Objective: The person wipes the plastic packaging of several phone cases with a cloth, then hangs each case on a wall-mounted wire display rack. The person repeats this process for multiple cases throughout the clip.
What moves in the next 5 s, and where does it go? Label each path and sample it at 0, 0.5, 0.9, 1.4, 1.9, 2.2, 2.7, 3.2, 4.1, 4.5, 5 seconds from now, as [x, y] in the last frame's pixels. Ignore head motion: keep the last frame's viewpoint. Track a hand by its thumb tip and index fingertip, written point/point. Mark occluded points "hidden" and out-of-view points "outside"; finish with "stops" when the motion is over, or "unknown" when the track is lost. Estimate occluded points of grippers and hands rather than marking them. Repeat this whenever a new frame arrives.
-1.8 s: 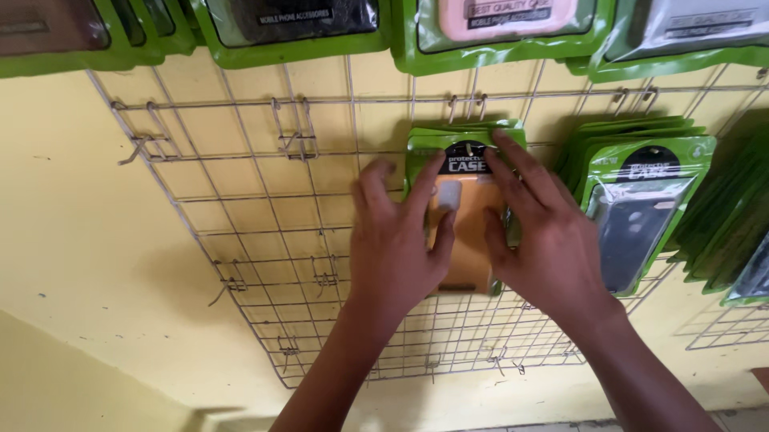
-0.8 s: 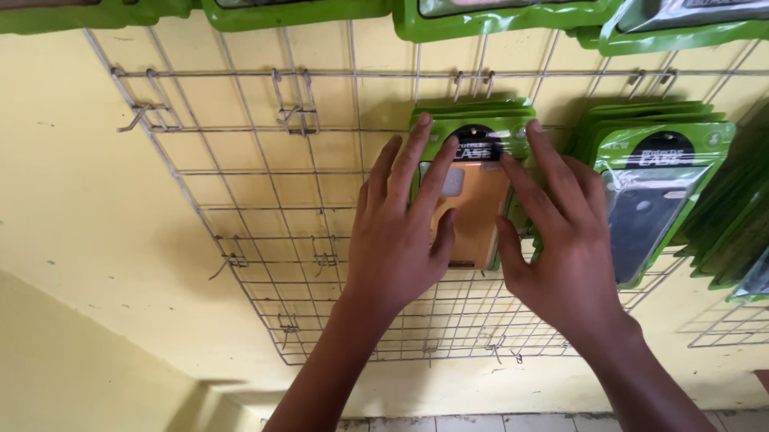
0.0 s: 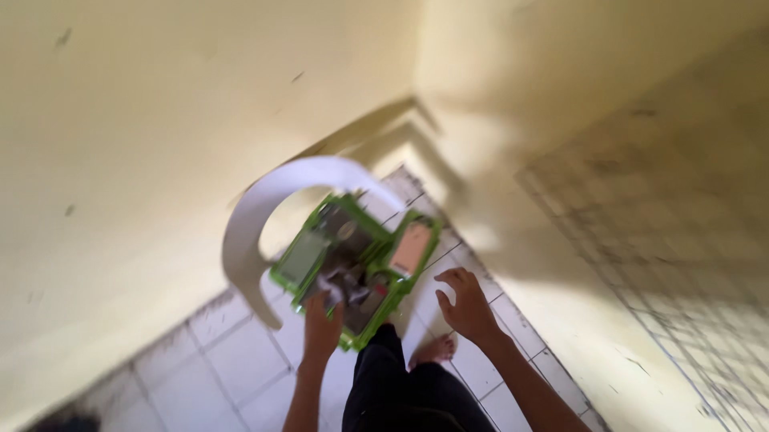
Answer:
dark brown cloth: [340, 275] [341, 269] [347, 270] [472, 296] [481, 317] [483, 320] [466, 314] [317, 248] [292, 344] [352, 366] [170, 337]
pink phone case in green packaging: [410, 247] [410, 247] [410, 247] [410, 247] [426, 238] [425, 241] [405, 280] [347, 289] [294, 244] [285, 261] [263, 238]
left hand: [339, 306]/[327, 292] [350, 292]/[338, 270] [349, 291]/[346, 285] [428, 270]/[413, 247] [432, 265]/[420, 234] [429, 264]/[418, 238] [405, 306]/[395, 268] [306, 292]/[352, 275] [229, 264]/[285, 228] [232, 271]/[271, 239] [223, 270]/[265, 239]
right hand: [440, 296]/[439, 282] [386, 316]/[385, 308] [389, 295]/[384, 293] [489, 293]/[476, 290] [501, 318]/[490, 317] [505, 320]/[492, 322] [489, 295]/[478, 299] [330, 290]/[333, 269] [329, 339]/[327, 299] [399, 285]/[377, 271] [252, 365]/[206, 320]

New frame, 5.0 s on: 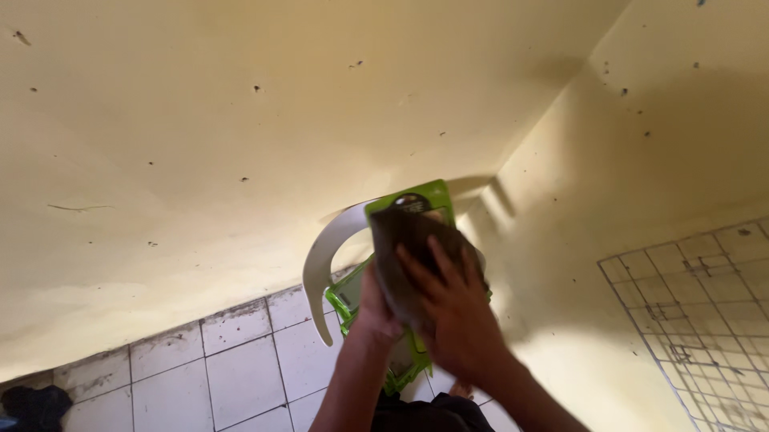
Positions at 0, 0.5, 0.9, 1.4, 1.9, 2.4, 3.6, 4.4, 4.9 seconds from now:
dark brown cloth: [415, 258] [441, 321] [399, 313] [377, 312] [377, 312] [377, 312] [377, 312] [377, 312] [393, 323]
pink phone case in green packaging: [412, 234] [361, 296] [378, 340] [447, 326] outside outside hidden hidden hidden
left hand: [389, 245]/[425, 232] [328, 274]/[354, 269] [351, 320]/[375, 318] [435, 293]/[444, 303] outside unknown
right hand: [412, 317]/[394, 271] [446, 325]/[446, 301] [404, 328]/[407, 303] [486, 330]/[471, 326] outside unknown

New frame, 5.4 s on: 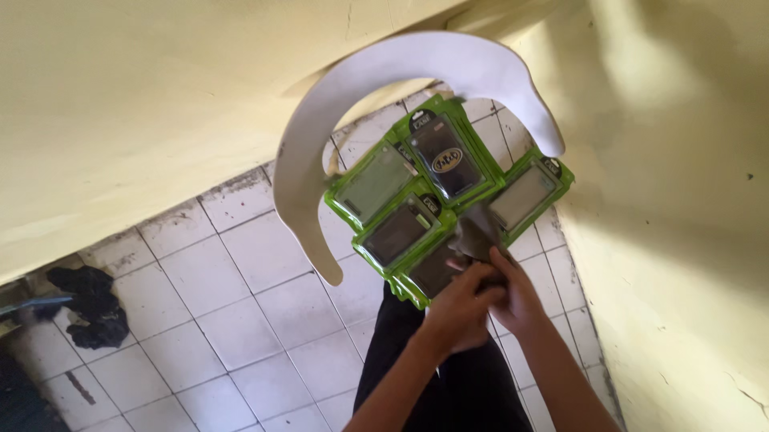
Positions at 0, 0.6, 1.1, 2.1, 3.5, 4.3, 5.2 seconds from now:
dark brown cloth: [479, 240] [483, 249] [493, 253] [569, 294] [565, 383] [408, 348] [418, 212]
black phone case in green packaging: [396, 232] [402, 218] [414, 257] [543, 398] [515, 430] [404, 392] [354, 346]
left hand: [478, 303]/[492, 295] [406, 249]/[387, 205] [410, 277]/[394, 224] [491, 314]/[546, 308] [435, 351]/[499, 297] [354, 278]/[460, 321] [314, 315]/[353, 303]
right hand: [499, 251]/[476, 245] [496, 253]/[479, 249] [511, 263]/[495, 250] outside outside/[628, 413] outside [427, 246]/[427, 222]

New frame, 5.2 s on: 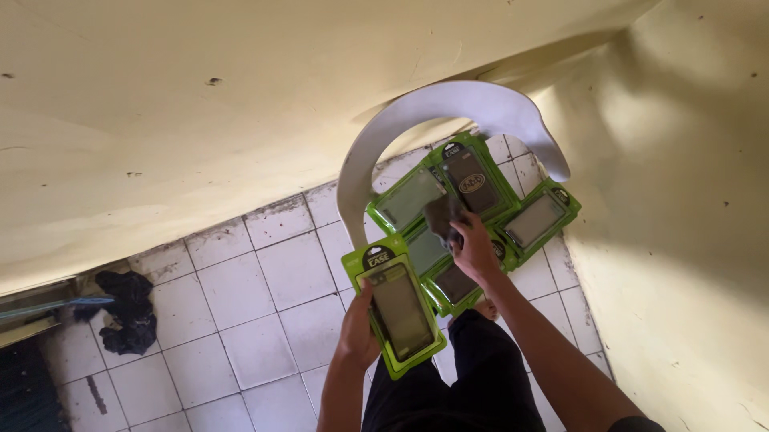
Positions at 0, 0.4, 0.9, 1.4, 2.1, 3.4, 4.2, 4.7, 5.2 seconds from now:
dark brown cloth: [443, 218] hidden hidden hidden hidden hidden hidden [440, 268] [449, 274]
black phone case in green packaging: [395, 306] [474, 302] outside hidden hidden hidden hidden hidden hidden
left hand: [363, 281]/[393, 277] [457, 268]/[473, 264] outside unknown
right hand: [452, 244]/[452, 224] [530, 273]/[526, 257] outside unknown

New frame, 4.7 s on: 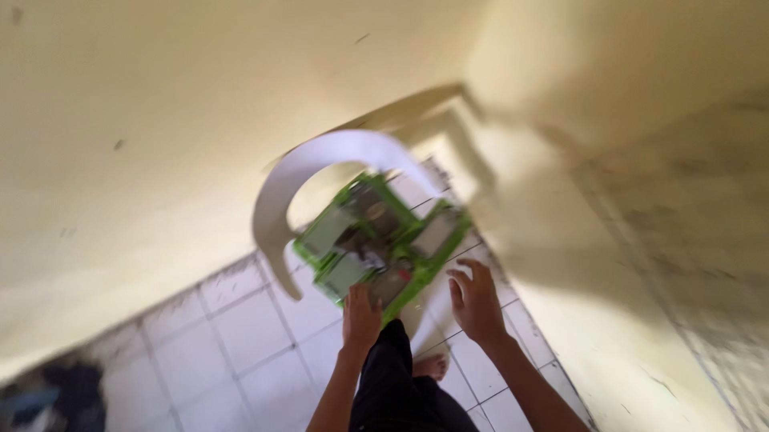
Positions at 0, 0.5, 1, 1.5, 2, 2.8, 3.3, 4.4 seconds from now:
dark brown cloth: [362, 246] [369, 250] [481, 273] [505, 293] [506, 296] [398, 344] [386, 414] outside
translucent grey phone case in green packaging: [437, 232] [437, 232] [437, 232] [446, 232] [439, 233] [414, 299] [332, 374] [326, 386]
left hand: [379, 302]/[368, 284] [370, 259]/[367, 242] [440, 277]/[437, 253] [448, 252]/[440, 219] [447, 258]/[453, 225] [368, 282]/[417, 279] [309, 321]/[336, 299] [311, 350]/[362, 333]
right hand: [453, 285]/[451, 275] [420, 297]/[416, 300] [484, 278]/[479, 275] [510, 300]/[505, 301] [510, 300]/[506, 303] [390, 365]/[384, 332] [407, 362]/[397, 327] [386, 367]/[390, 330]

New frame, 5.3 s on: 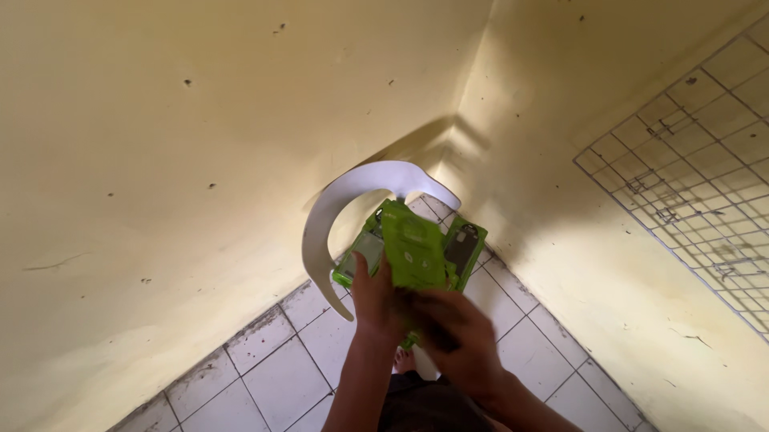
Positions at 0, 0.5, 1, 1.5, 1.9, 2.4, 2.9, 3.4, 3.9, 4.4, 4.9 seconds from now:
dark brown cloth: [425, 319] [438, 280] [410, 258] [417, 274] [417, 274] [417, 274] [417, 274] [417, 274] [417, 274] [417, 274] [409, 271]
translucent grey phone case in green packaging: [416, 262] [379, 308] [390, 314] [587, 285] outside outside outside outside outside hidden hidden
left hand: [380, 252]/[390, 242] [370, 288]/[325, 288] [387, 300]/[362, 294] [595, 275]/[582, 226] outside outside outside outside [664, 143]/[676, 101] [414, 321]/[397, 299] [418, 304]/[416, 294]
right hand: [420, 321]/[419, 295] [424, 286]/[434, 271] [411, 279]/[421, 258] [640, 295]/[663, 270] outside outside outside outside outside [465, 304]/[463, 291] [440, 296]/[437, 288]

